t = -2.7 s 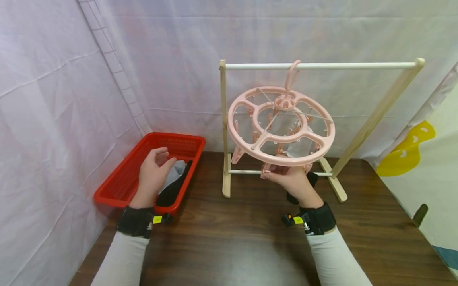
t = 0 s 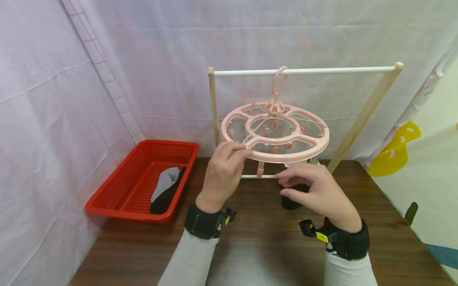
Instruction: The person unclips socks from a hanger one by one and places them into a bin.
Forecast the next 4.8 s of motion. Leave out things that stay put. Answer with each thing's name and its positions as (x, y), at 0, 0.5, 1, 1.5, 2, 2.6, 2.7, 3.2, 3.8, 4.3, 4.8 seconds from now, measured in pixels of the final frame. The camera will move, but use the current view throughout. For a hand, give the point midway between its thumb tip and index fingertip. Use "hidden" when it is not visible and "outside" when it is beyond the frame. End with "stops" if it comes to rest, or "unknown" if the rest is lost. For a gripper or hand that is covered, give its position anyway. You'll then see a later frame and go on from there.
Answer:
black sock: (291, 200) (291, 200) (291, 200) (291, 200) (291, 200) (291, 200) (291, 200) (291, 200) (291, 200) (291, 200) (259, 190)
left hand: (246, 152) (245, 152) (241, 150) (244, 149) (246, 150) (244, 149) (244, 149) (236, 146) (234, 147) (236, 164) (252, 174)
right hand: (278, 182) (315, 146) (312, 147) (300, 150) (292, 153) (297, 151) (301, 149) (302, 150) (291, 152) stops

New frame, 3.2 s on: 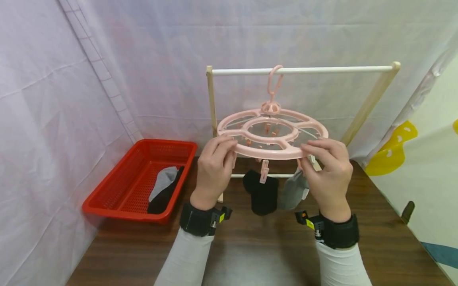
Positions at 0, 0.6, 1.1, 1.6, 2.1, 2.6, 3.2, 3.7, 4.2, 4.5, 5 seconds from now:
black sock: (263, 193) (263, 193) (263, 193) (256, 190) (255, 188) (255, 188) (254, 189) (253, 189) stops
left hand: (233, 145) (232, 146) (234, 163) (250, 174) (256, 182) (259, 187) stops
right hand: (299, 149) (289, 152) (288, 151) (288, 152) (287, 152) (288, 154) (280, 163) (269, 188) (260, 181) (257, 177) (255, 173)

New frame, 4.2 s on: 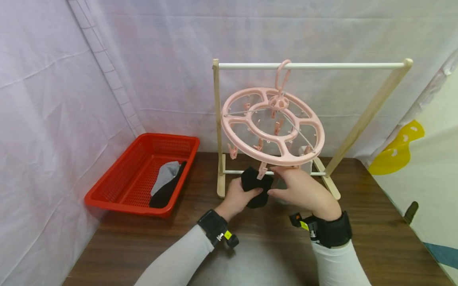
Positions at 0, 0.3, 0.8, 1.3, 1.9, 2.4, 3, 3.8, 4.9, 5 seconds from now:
black sock: (257, 185) (256, 186) (256, 186) (257, 186) (256, 186) (256, 187) (255, 187) (234, 191) (166, 168) (163, 170)
left hand: (258, 185) (259, 185) (258, 185) (259, 184) (259, 184) (258, 183) (256, 183) (236, 186) (168, 162) (165, 163)
right hand: (264, 178) (261, 174) (259, 170) (260, 169) stops

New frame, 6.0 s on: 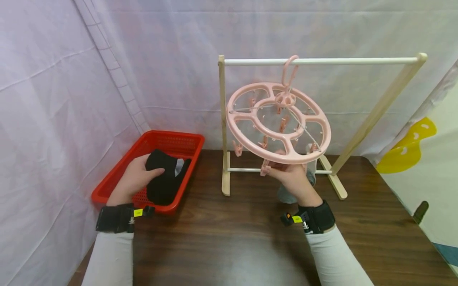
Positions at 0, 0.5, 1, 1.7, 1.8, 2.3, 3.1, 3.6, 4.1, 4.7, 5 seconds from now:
black sock: (162, 176) (167, 193) stops
left hand: (163, 166) (158, 158) (175, 155) (244, 145) (249, 146) (257, 148) (260, 149) (259, 149) stops
right hand: (262, 165) (262, 165) (261, 165) (263, 163) (263, 164) (263, 161) (272, 191) (325, 150) (324, 148) (318, 148) (312, 151)

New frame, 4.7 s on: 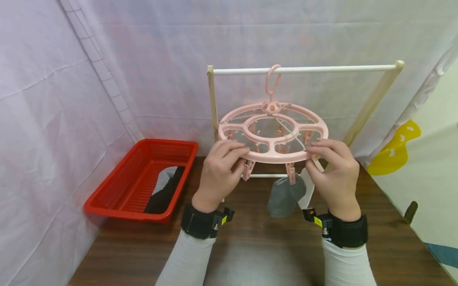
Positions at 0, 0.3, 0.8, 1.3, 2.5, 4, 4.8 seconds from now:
gray sock: (285, 197) (285, 197) (285, 197) (285, 197) (285, 197) (264, 196) (260, 198)
left hand: (245, 153) (246, 153) (246, 152) (240, 149) (230, 151) (260, 189) (258, 195)

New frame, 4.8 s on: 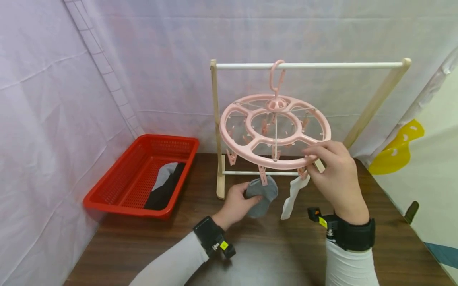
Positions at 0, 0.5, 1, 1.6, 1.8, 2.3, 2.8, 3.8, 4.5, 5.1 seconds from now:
gray sock: (262, 196) (258, 195) (256, 195) (251, 194) (251, 193) (251, 194) (253, 194) (252, 195) (240, 193) (208, 182)
left hand: (259, 193) (257, 193) (254, 192) (250, 191) (250, 191) (250, 191) (251, 190) (252, 191) (237, 192) (209, 181)
right hand: (302, 157) (298, 165) (271, 191) (258, 182) (253, 180) (251, 176) (254, 172) (253, 170) stops

